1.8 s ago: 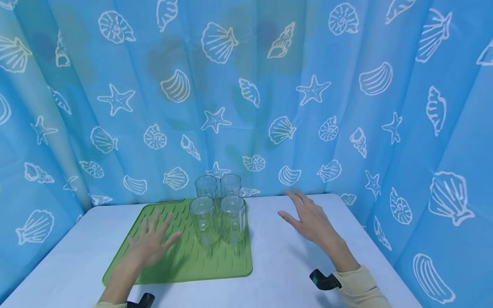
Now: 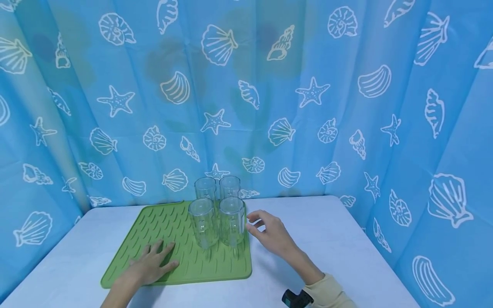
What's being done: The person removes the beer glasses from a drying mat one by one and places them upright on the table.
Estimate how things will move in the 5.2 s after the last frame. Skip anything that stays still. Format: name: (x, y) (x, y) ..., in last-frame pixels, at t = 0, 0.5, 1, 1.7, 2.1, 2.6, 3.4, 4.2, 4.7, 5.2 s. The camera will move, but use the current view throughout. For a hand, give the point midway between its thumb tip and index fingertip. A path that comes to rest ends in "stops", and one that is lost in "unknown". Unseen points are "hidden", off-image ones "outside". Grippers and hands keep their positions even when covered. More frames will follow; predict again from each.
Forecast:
clear glass beer mug: (233, 221) (233, 221) (233, 221) (232, 220) (232, 221) (232, 222) (233, 219) (236, 216) (240, 210) (243, 206)
right hand: (250, 219) (239, 226) (236, 234) (236, 235) (236, 235) (236, 235) (238, 233) (241, 229) (245, 225) (247, 222)

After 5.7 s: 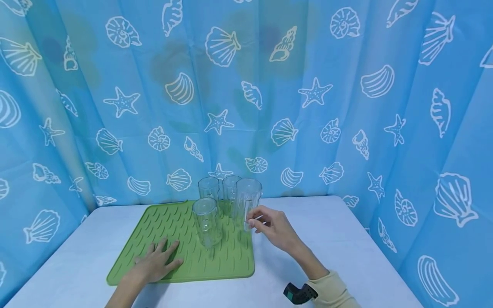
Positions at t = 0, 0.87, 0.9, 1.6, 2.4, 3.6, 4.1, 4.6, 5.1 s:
clear glass beer mug: (247, 202) (249, 197) (249, 197) (250, 194) (252, 189) (243, 185) (241, 187) (241, 195) (242, 201)
left hand: (188, 246) (188, 245) (188, 245) (192, 212) (229, 187) (230, 183) (228, 181) (229, 182) (235, 184)
right hand: (251, 218) (257, 209) (257, 208) (258, 208) (264, 200) (266, 198) (272, 195) (272, 196) (262, 203)

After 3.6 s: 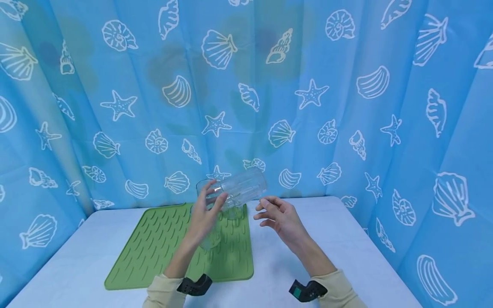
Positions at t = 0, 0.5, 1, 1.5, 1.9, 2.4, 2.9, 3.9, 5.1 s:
clear glass beer mug: (241, 187) (238, 188) (239, 197) (239, 202) (242, 206) (245, 207) (244, 208) (246, 204) (254, 204)
left hand: (227, 185) (226, 183) (227, 184) (232, 186) (236, 188) (239, 190) (237, 190) (208, 199) (190, 243)
right hand: (264, 200) (270, 196) (269, 197) (260, 204) (249, 218) (248, 223) (249, 223) (253, 222) (258, 222)

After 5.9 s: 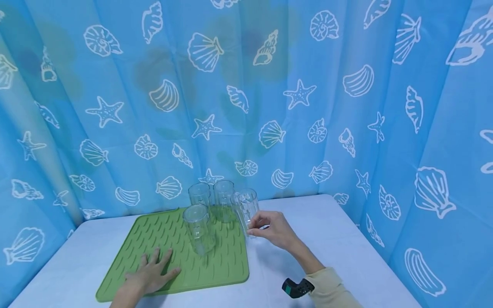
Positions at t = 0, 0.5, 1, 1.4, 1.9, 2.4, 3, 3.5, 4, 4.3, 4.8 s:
clear glass beer mug: (248, 211) (251, 212) (252, 205) (253, 201) stops
right hand: (252, 227) (255, 223) (255, 215) (254, 212) (255, 211) (256, 209) (251, 212) (219, 226) (202, 240) stops

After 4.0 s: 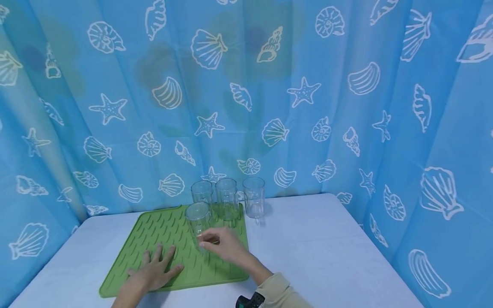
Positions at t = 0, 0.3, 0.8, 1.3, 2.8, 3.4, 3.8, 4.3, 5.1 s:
clear glass beer mug: (201, 226) (201, 226) (201, 227) (201, 226) (247, 196) (247, 193) (244, 191) (242, 190) (240, 188)
right hand: (204, 238) (203, 240) (204, 240) (206, 239) (247, 207) (248, 205) (247, 206) (251, 198) (251, 196)

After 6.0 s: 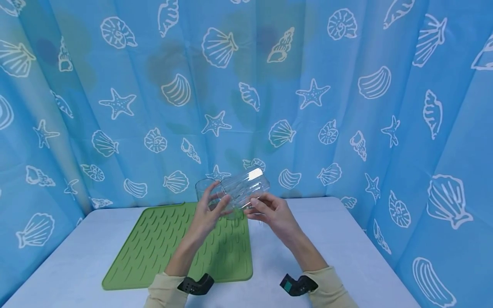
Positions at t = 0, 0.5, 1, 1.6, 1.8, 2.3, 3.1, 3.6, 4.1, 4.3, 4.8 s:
clear glass beer mug: (243, 189) (241, 186) (238, 184) (235, 194) (235, 198) (238, 204) (240, 205) (244, 200) (252, 196) (255, 195) (265, 188)
left hand: (229, 186) (225, 184) (222, 182) (225, 182) (225, 183) (230, 186) (232, 188) (232, 190) (229, 205) (223, 219) (203, 243)
right hand: (254, 198) (258, 200) (263, 198) (261, 199) (259, 200) (245, 214) (248, 216) (256, 207) (259, 205) (262, 204) (270, 199)

